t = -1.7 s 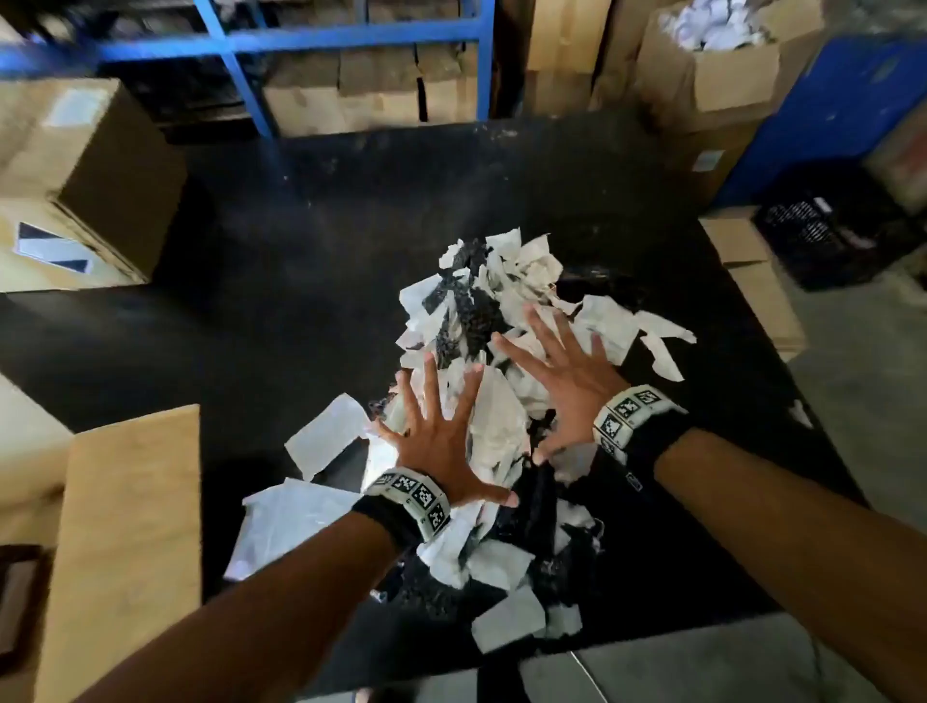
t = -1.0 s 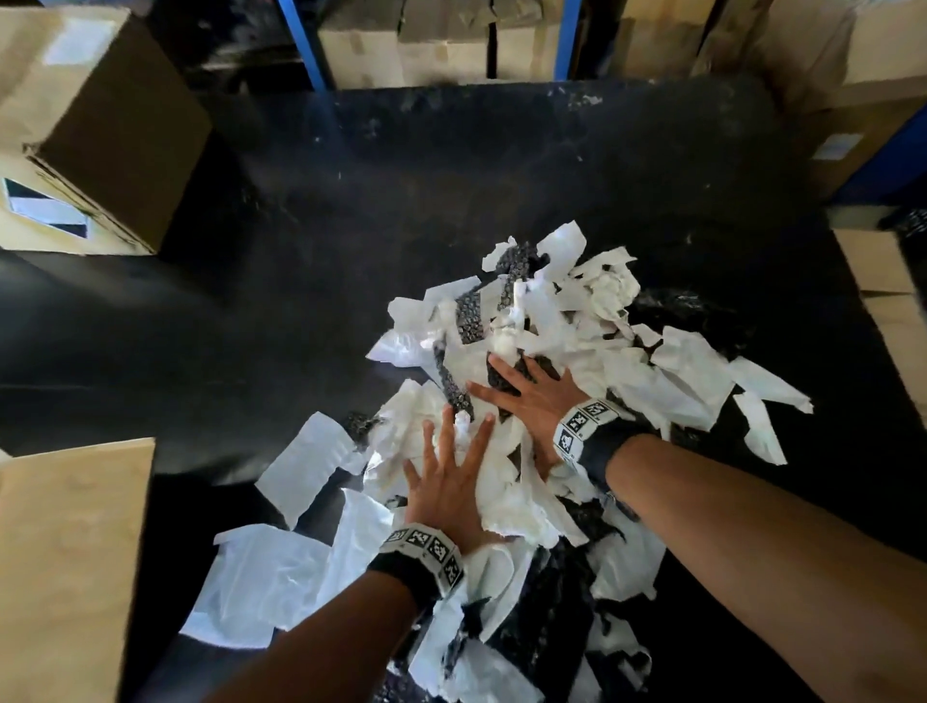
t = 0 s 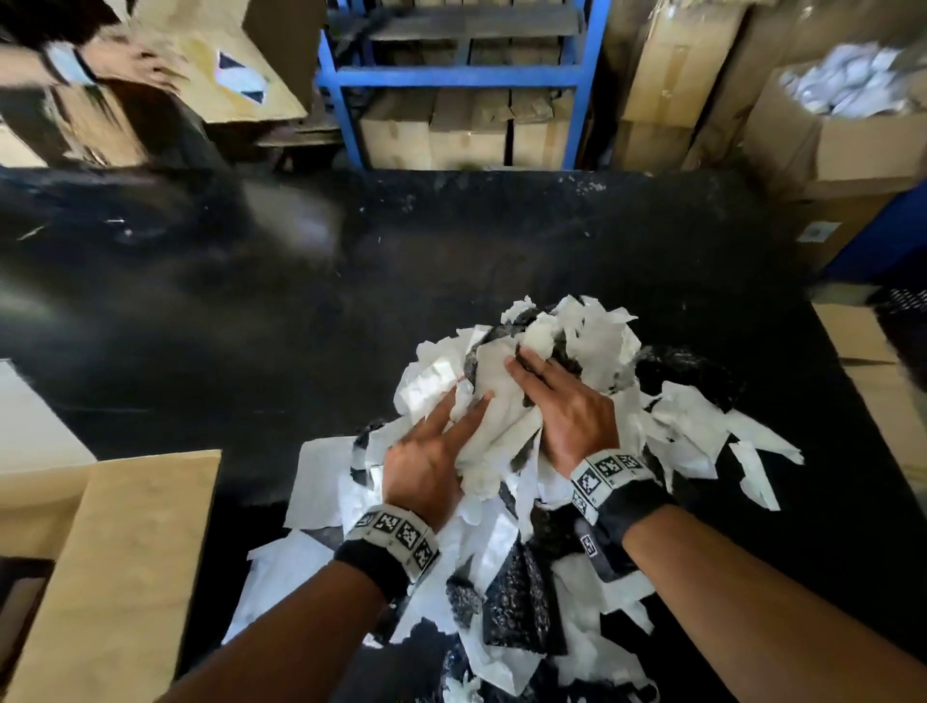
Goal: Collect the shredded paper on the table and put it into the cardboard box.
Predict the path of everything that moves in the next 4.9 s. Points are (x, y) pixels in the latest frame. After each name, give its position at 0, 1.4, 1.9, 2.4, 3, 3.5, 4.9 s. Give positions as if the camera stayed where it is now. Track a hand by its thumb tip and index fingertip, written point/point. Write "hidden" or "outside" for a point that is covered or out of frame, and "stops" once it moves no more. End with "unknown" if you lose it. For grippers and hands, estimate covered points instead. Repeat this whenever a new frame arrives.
bunch of white and black shredded paper: (504, 399) outside outside outside (35, 608) (56, 603) (75, 596)
left hand: (444, 481)/(488, 404) outside outside outside outside outside outside
right hand: (548, 405)/(512, 361) outside outside outside outside/(1, 534) outside/(14, 552) outside

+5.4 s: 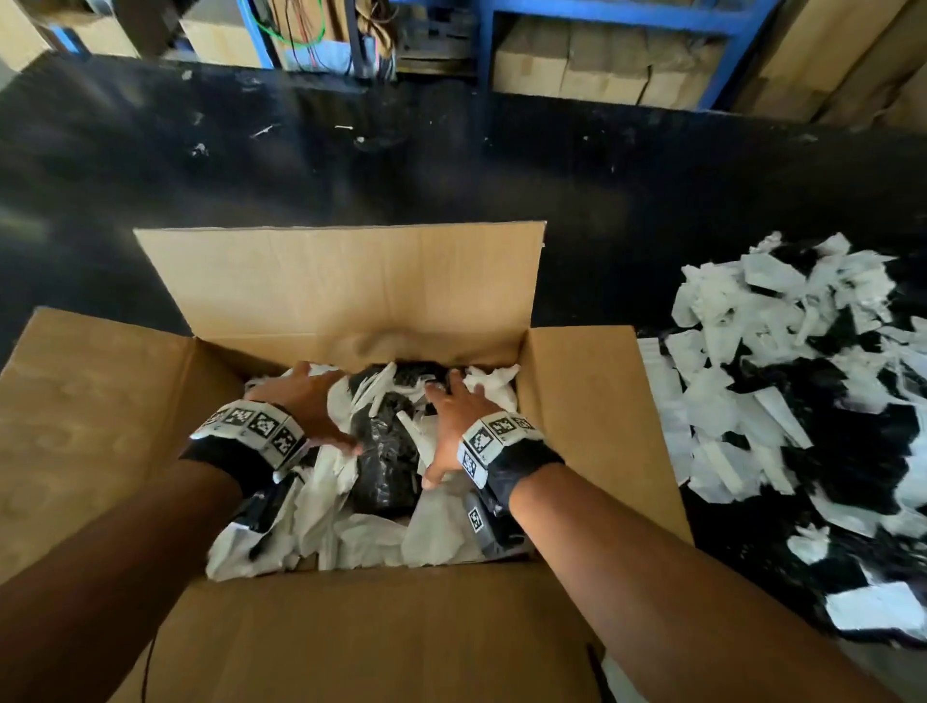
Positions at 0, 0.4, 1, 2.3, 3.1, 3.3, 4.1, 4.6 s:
bunch of black and white shredded paper: hidden (787, 434) (787, 434) (787, 434) (814, 437) (835, 440) (856, 461) (866, 419)
left hand: (371, 450)/(350, 369) (603, 359)/(589, 304) (817, 347)/(770, 304) (771, 457)/(703, 410) (853, 413)/(765, 385) (833, 367)/(752, 342) (873, 556)/(867, 442) (870, 424)/(829, 333)
right hand: (425, 486)/(431, 388) (601, 374)/(608, 343) (879, 363)/(896, 331) outside (885, 429)/(870, 401) outside/(926, 392) (888, 523)/(900, 442) outside/(918, 426)

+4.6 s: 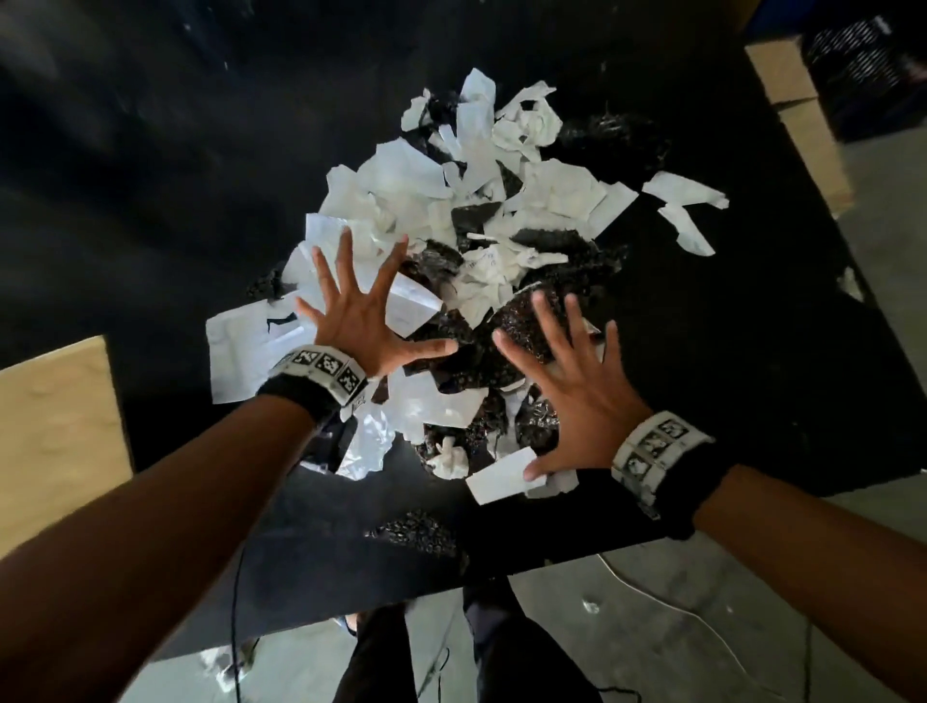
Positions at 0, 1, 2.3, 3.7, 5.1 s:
bunch of black and white shredded paper: (463, 341) (468, 307) (423, 249) outside outside
left hand: (458, 348)/(406, 243) (484, 364)/(446, 280) (429, 291)/(405, 217) outside outside
right hand: (526, 488)/(505, 334) (493, 342)/(470, 225) (469, 282)/(440, 204) outside outside

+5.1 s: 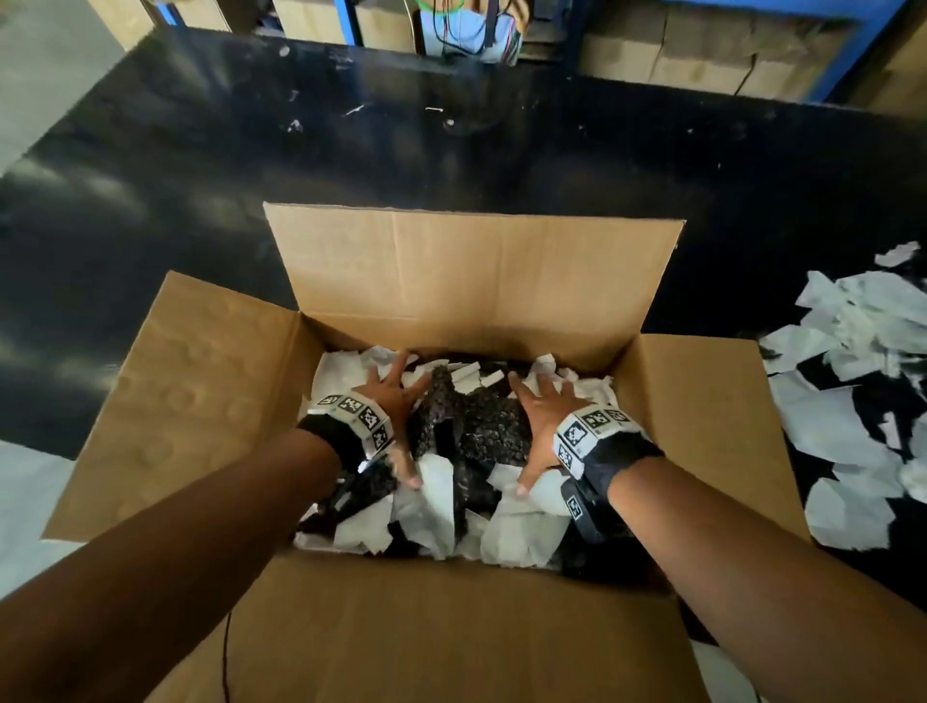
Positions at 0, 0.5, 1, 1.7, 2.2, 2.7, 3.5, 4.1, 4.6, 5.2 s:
bunch of black and white shredded paper: (466, 442) (476, 457) (559, 515) hidden hidden hidden hidden hidden hidden hidden
bunch of mostly white shredded paper: (862, 348) (862, 348) (862, 348) (862, 348) (902, 350) (871, 363) (843, 376) (885, 436) stops
left hand: (415, 487)/(435, 367) (469, 495)/(476, 376) (746, 423)/(787, 293) outside outside/(916, 286) outside/(889, 336) (915, 320)/(914, 279) (834, 383)/(763, 346) (858, 397)/(810, 360) (889, 489)/(807, 428)
right hand: (520, 496)/(515, 368) (504, 500)/(503, 386) (714, 434)/(745, 355) outside outside outside (917, 326)/outside outside outside outside

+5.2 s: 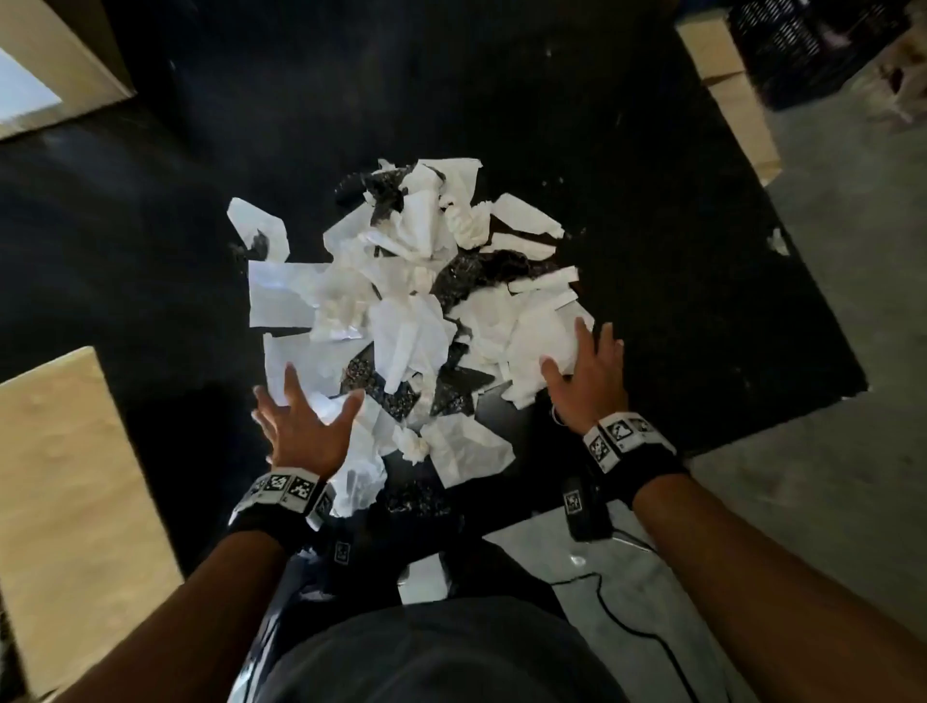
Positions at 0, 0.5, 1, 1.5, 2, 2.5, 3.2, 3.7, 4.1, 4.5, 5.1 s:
bunch of mostly white shredded paper: (413, 312) (402, 311) (412, 302) (403, 287) (401, 274) (378, 198) outside outside outside outside outside
left hand: (361, 391)/(289, 366) (385, 382)/(320, 347) (447, 368)/(382, 256) (419, 327)/(375, 264) (390, 322)/(384, 260) (371, 285)/(348, 195) outside outside outside outside outside
right hand: (544, 360)/(582, 321) (430, 391)/(457, 334) (465, 369)/(402, 249) (431, 314)/(386, 242) (430, 292)/(398, 249) (417, 252)/(370, 190) outside outside outside outside outside

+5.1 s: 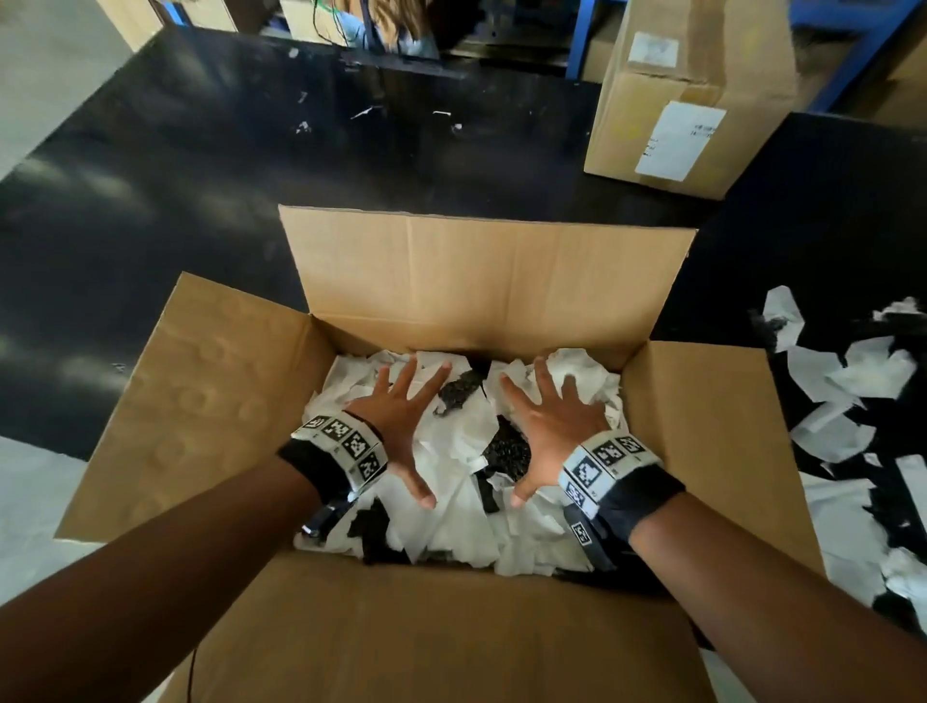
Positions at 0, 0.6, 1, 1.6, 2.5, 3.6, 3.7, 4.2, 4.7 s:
bunch of white and black paper scraps: (855, 449) (855, 449) (855, 449) (855, 449) (865, 432) (909, 466) (907, 458) (835, 466) (874, 476)
left hand: (429, 510)/(447, 370) (609, 468)/(609, 332) outside (904, 642)/(887, 564) (859, 387)/(810, 343) outside outside outside/(882, 437) outside/(852, 433)
right hand: (519, 505)/(507, 375) (610, 471)/(627, 381) outside outside outside outside outside (886, 357)/(877, 332) outside

